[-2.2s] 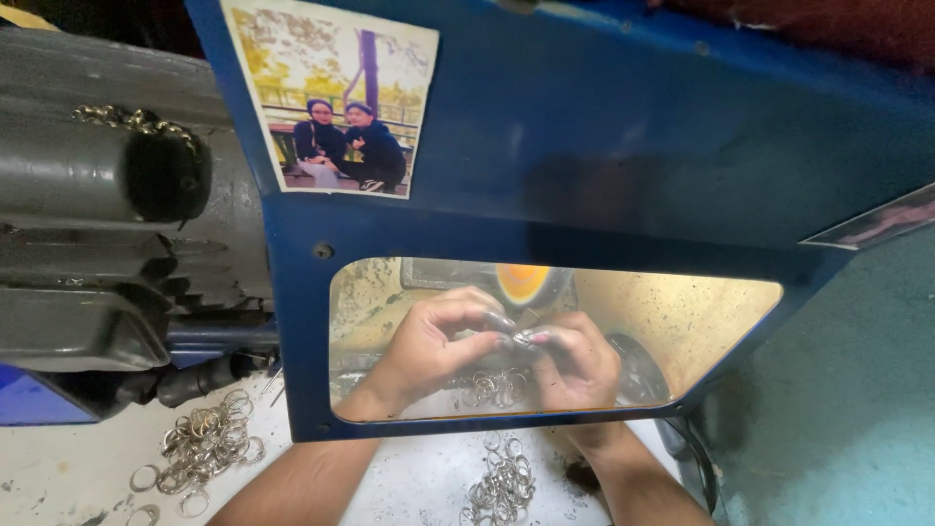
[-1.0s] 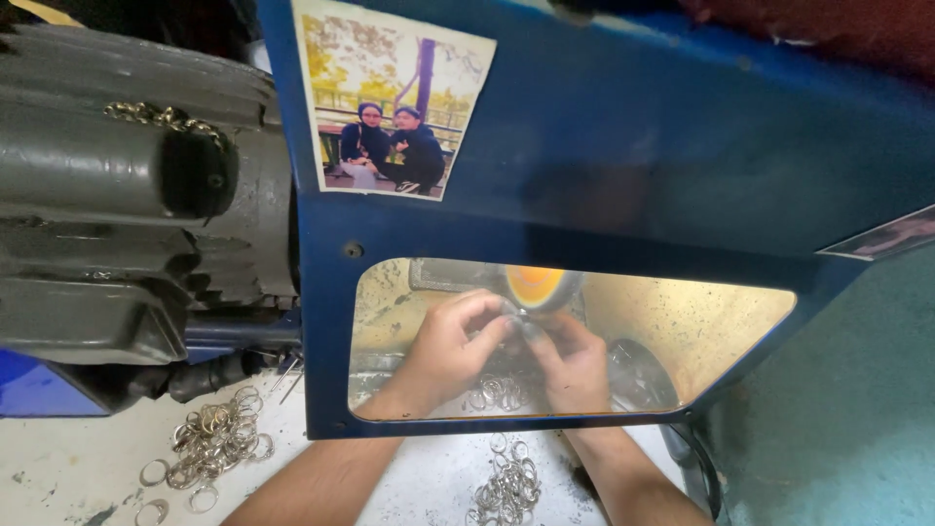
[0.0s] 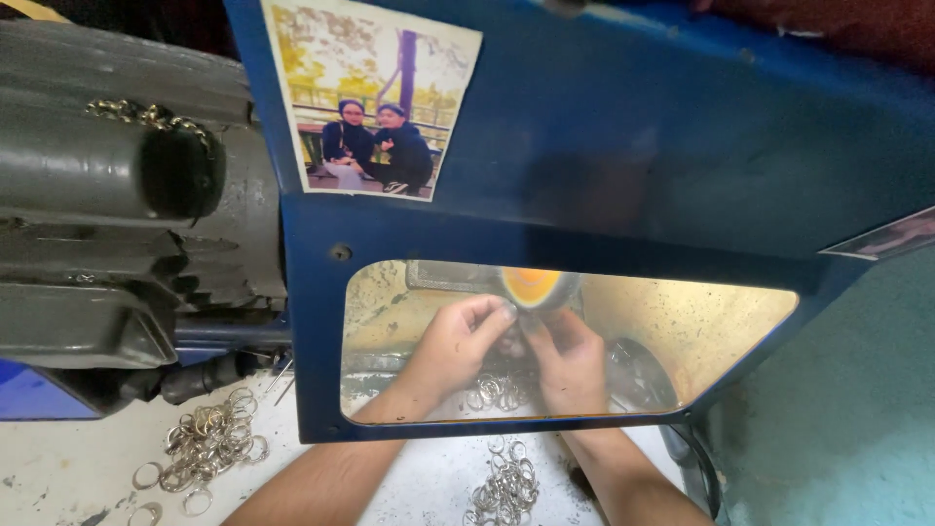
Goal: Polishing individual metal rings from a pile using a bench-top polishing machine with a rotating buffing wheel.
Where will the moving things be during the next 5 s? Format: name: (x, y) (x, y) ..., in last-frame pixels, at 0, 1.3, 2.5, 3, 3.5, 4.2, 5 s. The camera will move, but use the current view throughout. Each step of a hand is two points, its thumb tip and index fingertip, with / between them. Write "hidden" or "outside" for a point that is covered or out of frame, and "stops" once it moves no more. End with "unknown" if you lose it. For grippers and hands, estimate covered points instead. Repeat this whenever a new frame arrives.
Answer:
silver metal ring: (513, 310) (518, 324) (525, 315) (533, 327) (530, 317) (525, 332) (521, 332)
left hand: (513, 311)/(524, 319) (514, 335)/(515, 327) (515, 321)/(521, 315) (531, 344)/(529, 334) (522, 326)/(522, 316) (519, 333)/(518, 324) (514, 324)/(520, 312)
right hand: (518, 313)/(518, 309) (517, 344)/(523, 325) (526, 322)/(531, 311) (530, 343)/(541, 335) (528, 324)/(532, 309) (531, 343)/(527, 326) (523, 339)/(524, 331)

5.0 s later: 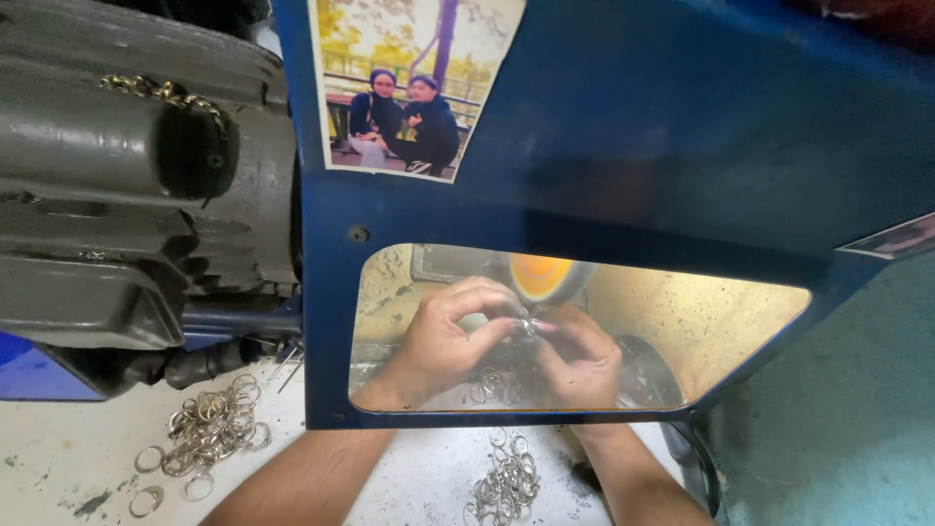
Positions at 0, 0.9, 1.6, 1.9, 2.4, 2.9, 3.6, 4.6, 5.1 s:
silver metal ring: (527, 327) (506, 310) (483, 281) (484, 282) (485, 283) (486, 284) (501, 304) (535, 313) (532, 314)
green polishing compound bar: hidden hidden (532, 327) (535, 328) (514, 309) (516, 309) (518, 324) hidden hidden
left hand: (521, 319)/(528, 308) (507, 309)/(513, 299) (478, 280)/(485, 271) (481, 281)/(487, 271) (480, 282)/(484, 274) (482, 282)/(482, 277) (499, 299)/(499, 296) (529, 328)/(531, 313) (528, 325)/(530, 313)
right hand: (528, 335)/(529, 327) (524, 336)/(509, 288) (511, 347)/(519, 297) (505, 339)/(517, 311) (514, 321)/(499, 295) (519, 318)/(505, 298) (502, 344)/(504, 303) (536, 323)/(537, 310) (532, 323)/(535, 305)

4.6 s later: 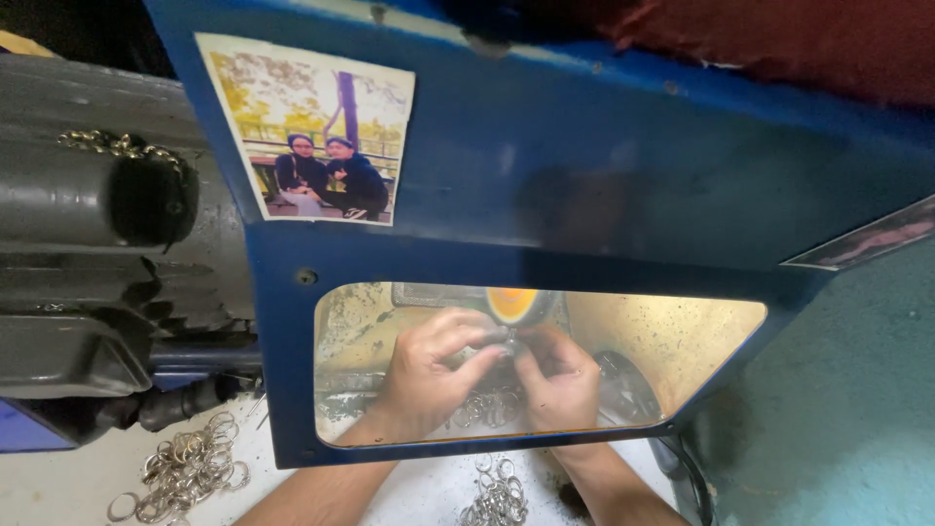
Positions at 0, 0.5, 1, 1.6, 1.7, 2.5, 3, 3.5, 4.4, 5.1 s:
silver metal ring: (511, 335) (509, 335) (510, 336) (515, 337) (515, 336) (500, 355) (510, 347) (514, 337) stops
right hand: (514, 344)/(514, 330) (510, 343)/(513, 325) (513, 344)/(514, 330) (512, 345)/(519, 334) (513, 343)/(517, 332) (502, 363)/(515, 362) (513, 359)/(513, 350) (517, 347)/(517, 336) stops

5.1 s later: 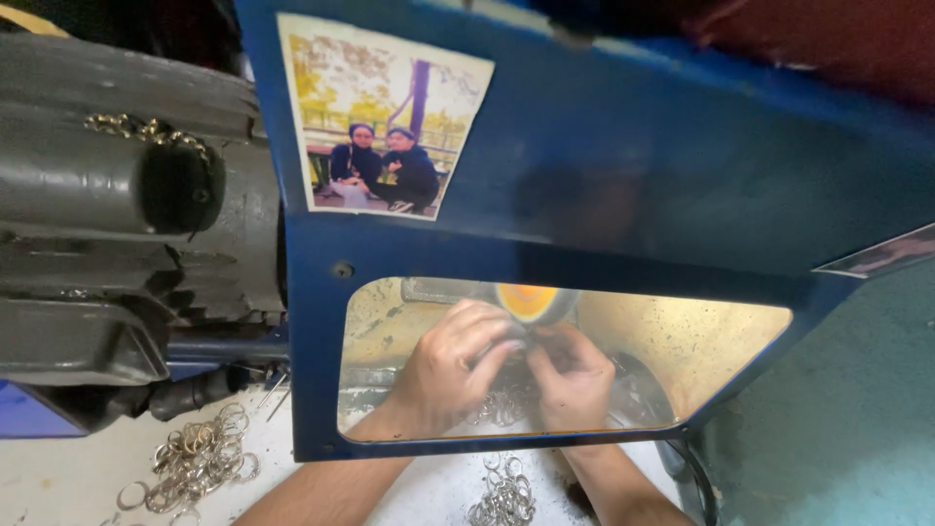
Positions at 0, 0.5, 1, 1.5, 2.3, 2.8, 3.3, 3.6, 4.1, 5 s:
silver metal ring: (527, 333) (531, 340) (525, 332) (520, 334) (533, 341) (522, 354) (524, 354) (524, 356) (523, 358) (491, 325)
left hand: (518, 341)/(520, 334) (521, 354)/(522, 343) (514, 339)/(515, 332) (513, 337)/(513, 333) (532, 363)/(529, 349) (514, 363)/(511, 353) (524, 370)/(514, 360) (522, 368)/(513, 357) (524, 369)/(512, 356) (493, 326)/(489, 334)
right hand: (526, 340)/(531, 328) (527, 350)/(532, 345) (524, 338)/(528, 324) (519, 337)/(522, 322) (530, 352)/(537, 347) (523, 370)/(527, 352) (527, 357)/(522, 349) (528, 358)/(522, 351) (525, 359)/(520, 352) (500, 403)/(505, 385)

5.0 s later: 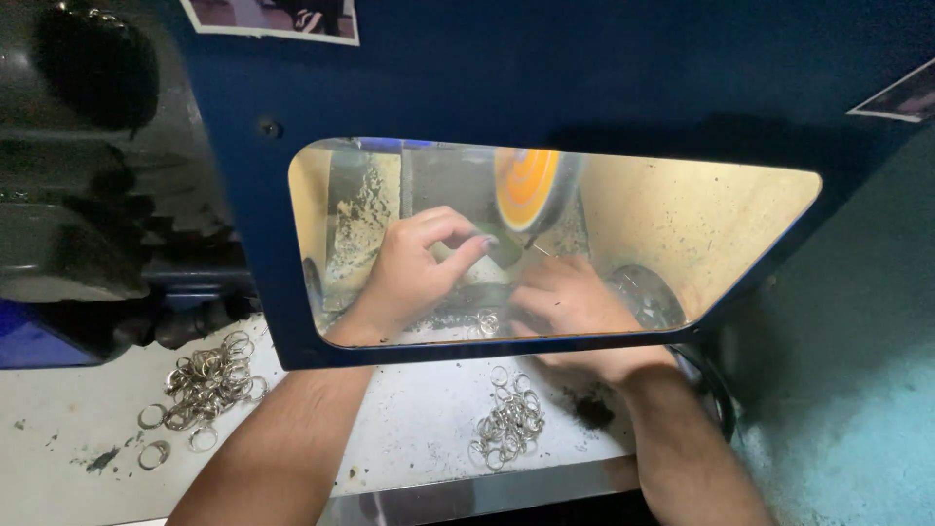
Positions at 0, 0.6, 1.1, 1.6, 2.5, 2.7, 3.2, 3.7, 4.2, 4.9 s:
silver metal ring: (486, 240) (489, 235) (477, 233) (471, 230) (481, 237) (502, 263) (502, 240) (506, 232) (502, 226) (508, 255)
left hand: (488, 241)/(485, 250) (489, 234)/(485, 244) (475, 235)/(475, 241) (470, 232)/(470, 239) (482, 241)/(482, 250) (495, 256)/(495, 258) (508, 254)/(506, 242) (506, 235)/(513, 234) (495, 233)/(503, 245) (509, 259)/(494, 268)

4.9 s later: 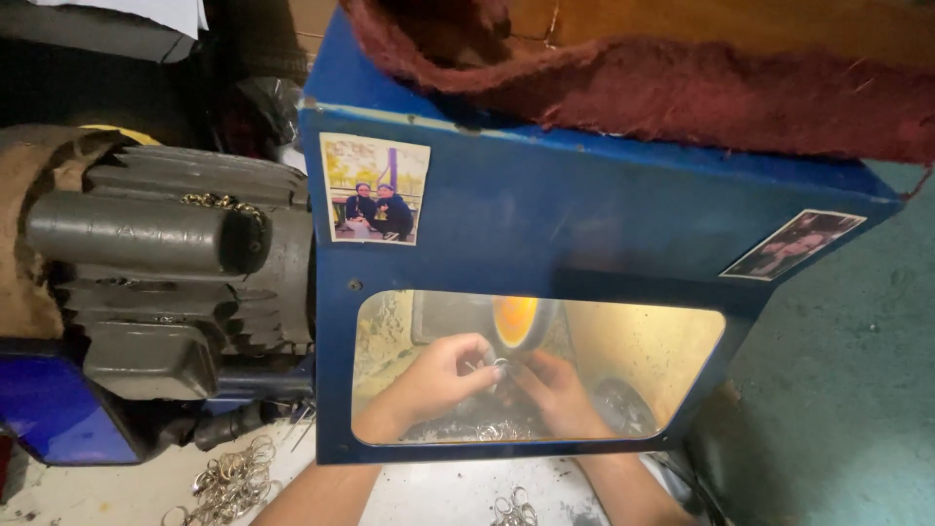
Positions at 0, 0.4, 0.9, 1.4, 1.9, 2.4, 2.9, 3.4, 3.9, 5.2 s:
silver metal ring: (500, 365) (497, 346) (498, 348) (503, 356) (499, 347) (507, 371) (502, 352) (501, 352) (507, 372) (499, 351)
left hand: (500, 368)/(488, 376) (503, 350)/(508, 356) (505, 351)/(507, 356) (505, 357)/(510, 367) (503, 351)/(508, 357) (500, 368)/(500, 373) (502, 351)/(506, 360) (504, 355)/(510, 366) (499, 368)/(499, 377) (500, 353)/(500, 369)
right hand: (508, 363)/(495, 369) (506, 353)/(496, 353) (505, 350)/(493, 346) (510, 365)/(502, 350) (507, 353)/(500, 352) (515, 374)/(510, 359) (509, 354)/(501, 361) (514, 358)/(507, 350) (510, 374)/(512, 367) (508, 360)/(506, 357)

